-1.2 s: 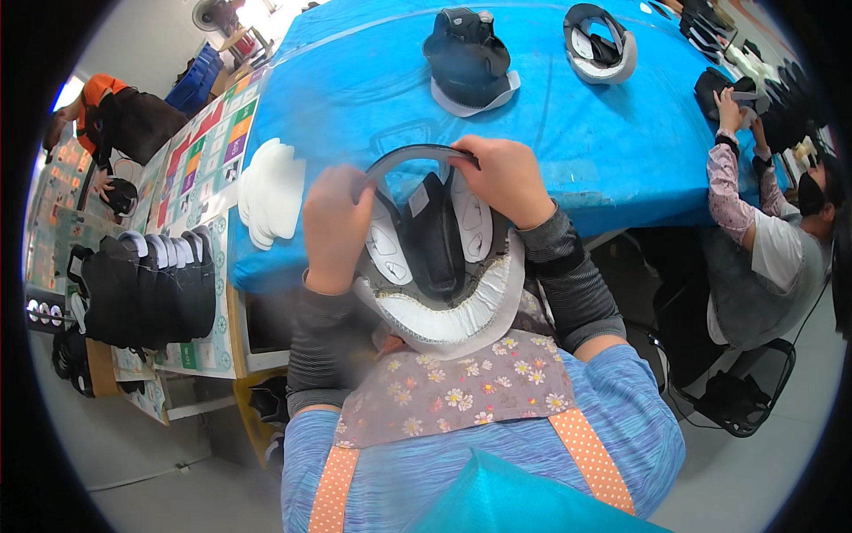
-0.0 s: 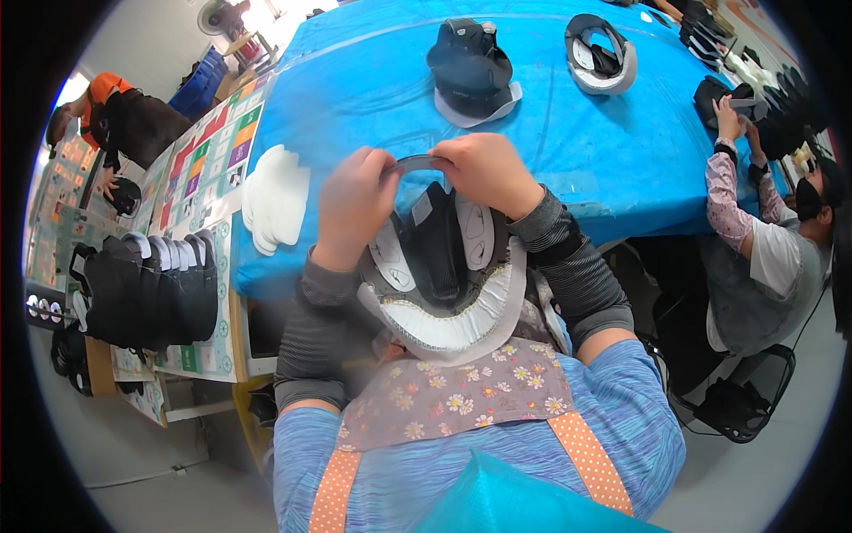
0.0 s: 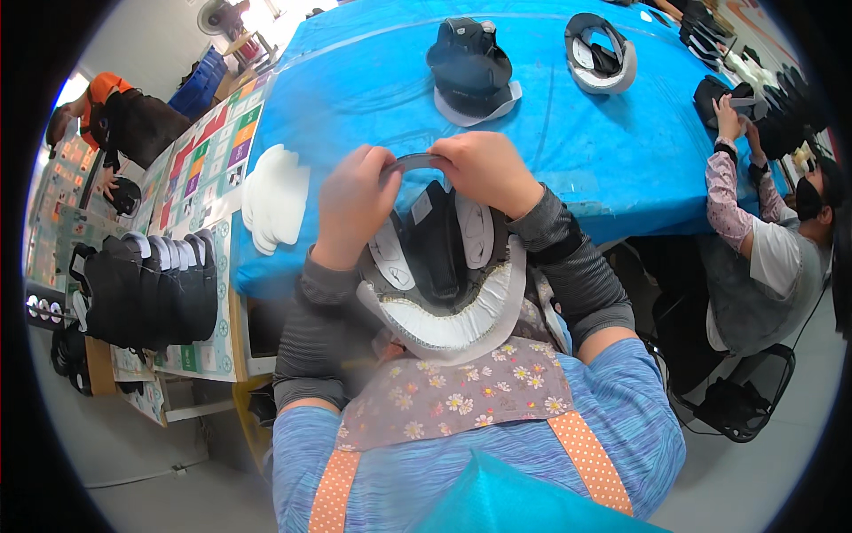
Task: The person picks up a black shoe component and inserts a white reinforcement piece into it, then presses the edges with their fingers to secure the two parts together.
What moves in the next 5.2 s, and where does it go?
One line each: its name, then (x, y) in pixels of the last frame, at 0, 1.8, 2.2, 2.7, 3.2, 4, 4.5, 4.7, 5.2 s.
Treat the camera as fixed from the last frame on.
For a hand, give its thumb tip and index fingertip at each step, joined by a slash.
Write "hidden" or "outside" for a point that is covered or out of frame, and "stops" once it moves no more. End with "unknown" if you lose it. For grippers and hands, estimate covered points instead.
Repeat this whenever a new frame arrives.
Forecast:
black shoe upper with grey trim: (439, 256) (431, 260) (430, 257) (437, 253) (442, 252) (351, 177) (238, 192) (93, 148) (77, 292)
left hand: (395, 171)/(389, 165) (399, 198)/(388, 223) (408, 202)/(399, 225) (414, 202)/(403, 223) (410, 200)/(400, 219) (298, 193)/(284, 154) (144, 294)/(91, 300) (96, 297)/(69, 337) (109, 291)/(91, 317)
right hand: (434, 164)/(438, 158) (435, 208)/(442, 212) (434, 212)/(441, 215) (443, 206)/(449, 212) (449, 203)/(453, 209) (455, 136)/(428, 82) (251, 127)/(252, 99) (95, 110)/(105, 82) (62, 273)/(56, 259)

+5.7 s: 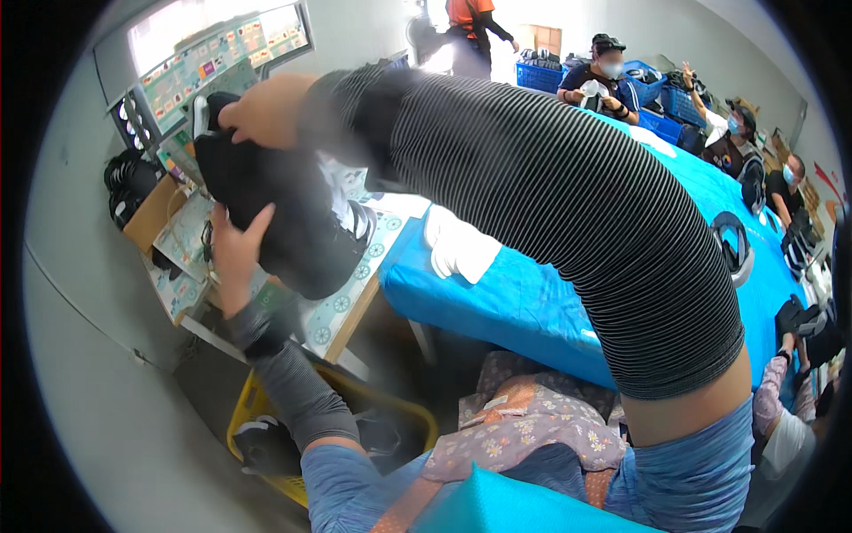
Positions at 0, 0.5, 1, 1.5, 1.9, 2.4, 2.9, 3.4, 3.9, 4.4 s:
black shoe upper with grey trim: (256, 163) (253, 139) (257, 138) (252, 151) (256, 169) (257, 141) (232, 133) (236, 136) (253, 134) (266, 131)
left hand: (253, 203)/(228, 191) (212, 91)/(229, 75) (216, 80)/(229, 67) (203, 94)/(214, 86) (205, 101)/(222, 104) (202, 115)/(212, 107) (189, 81)/(189, 72) (241, 88)/(234, 111) (259, 87)/(242, 106) (268, 76)/(257, 99)
right hand: (241, 139)/(239, 128) (230, 125)/(247, 85) (268, 104)/(274, 90) (247, 106)/(258, 96) (244, 110)/(248, 99) (407, 313)/(362, 286) (596, 364)/(590, 347) (608, 337)/(607, 330) stops

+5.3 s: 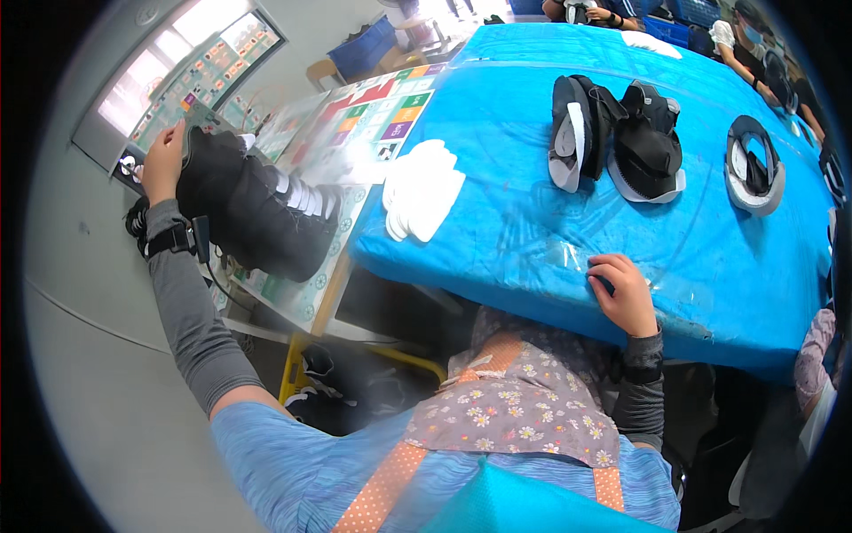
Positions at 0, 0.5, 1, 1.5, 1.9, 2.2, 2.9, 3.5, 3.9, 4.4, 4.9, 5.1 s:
black shoe upper with grey trim: (209, 168) (209, 169) (201, 170) (200, 173) (197, 164) (201, 162) (188, 176) (183, 177) (180, 177) (190, 175) stops
left hand: (184, 122)/(175, 131) (190, 126)/(175, 139) (181, 160)/(179, 148) (193, 173)/(195, 167) (186, 151)/(193, 161) (183, 147)/(195, 156) (162, 172)/(161, 176) (165, 165)/(170, 172) (164, 171)/(171, 171) (165, 138)/(166, 139) (228, 108)/(203, 86) (400, 107)/(391, 81)

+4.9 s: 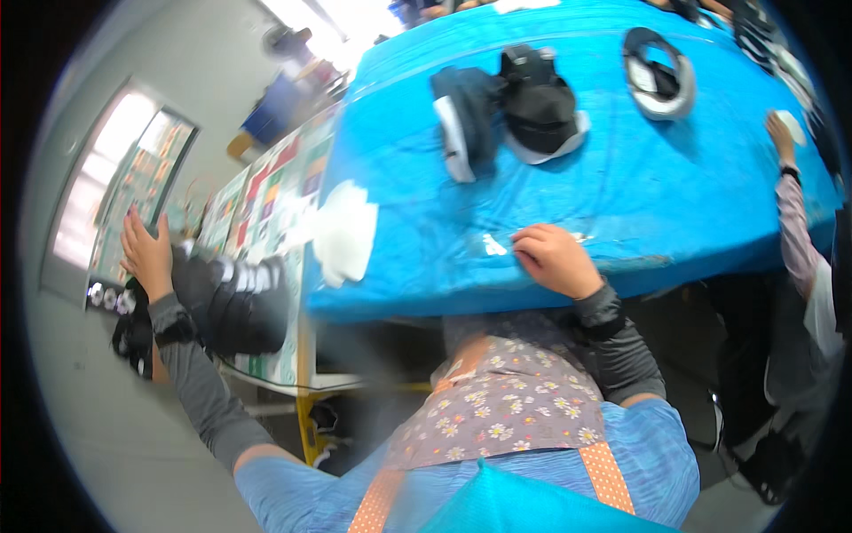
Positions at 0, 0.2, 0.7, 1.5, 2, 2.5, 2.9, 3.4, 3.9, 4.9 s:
black shoe upper with grey trim: (466, 120) (466, 120) (455, 113) (491, 186) (476, 220) stops
white reinforcement piece: hidden hidden hidden hidden hidden hidden (344, 230) (349, 245) (469, 246) (414, 308)
left hand: (155, 222)/(128, 210) (289, 169)/(275, 146) (464, 159)/(447, 175) (396, 226)/(363, 198) (366, 244)/(346, 234) (367, 247)/(347, 235) (359, 251)/(348, 236) (332, 268)/(333, 255) (373, 301)/(394, 246) (437, 327)/(414, 270)
right hand: (520, 253)/(521, 252) (527, 254)/(527, 252) (518, 257)/(516, 250) (552, 229)/(551, 208) (551, 230)/(556, 194) (549, 229)/(552, 202) (550, 228)/(553, 203) (557, 221)/(574, 187) (508, 277)/(494, 263) (450, 338)/(437, 272)

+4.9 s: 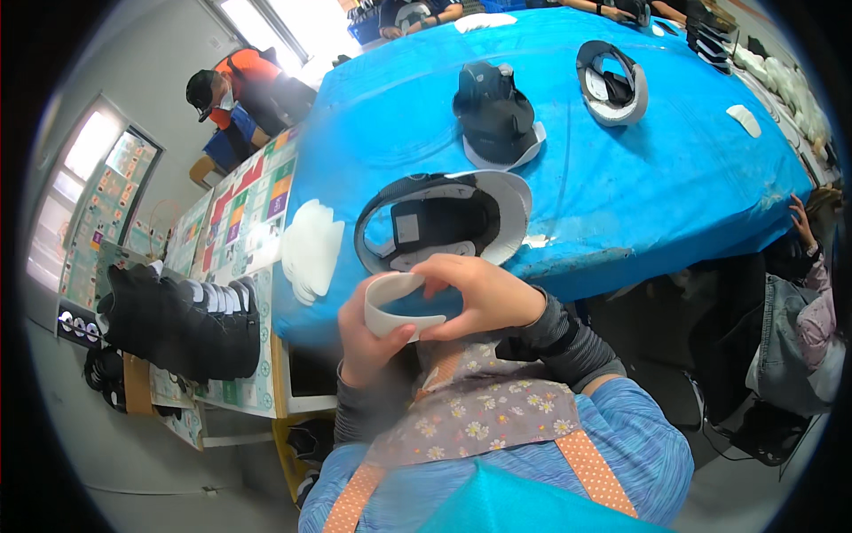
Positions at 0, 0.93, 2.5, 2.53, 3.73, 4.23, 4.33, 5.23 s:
black shoe upper with grey trim: (443, 224) (405, 248) (407, 291) (407, 290) (402, 304) stops
white reinforcement piece: (393, 309) (431, 226) (363, 258) (363, 257) (341, 280) hidden hidden hidden
left hand: (416, 325)/(390, 275) (329, 226)/(332, 213) (333, 231)/(357, 219) (333, 230)/(359, 219) (329, 268)/(330, 251) (328, 262)/(323, 252) (329, 263)/(324, 253) (336, 263)/(338, 250)
right hand: (430, 335)/(413, 273) (443, 278)/(463, 182) (372, 296)/(402, 250) (372, 295)/(402, 250) (360, 314)/(380, 265) (356, 317)/(380, 249) (358, 307)/(382, 248) (378, 244)/(380, 219)

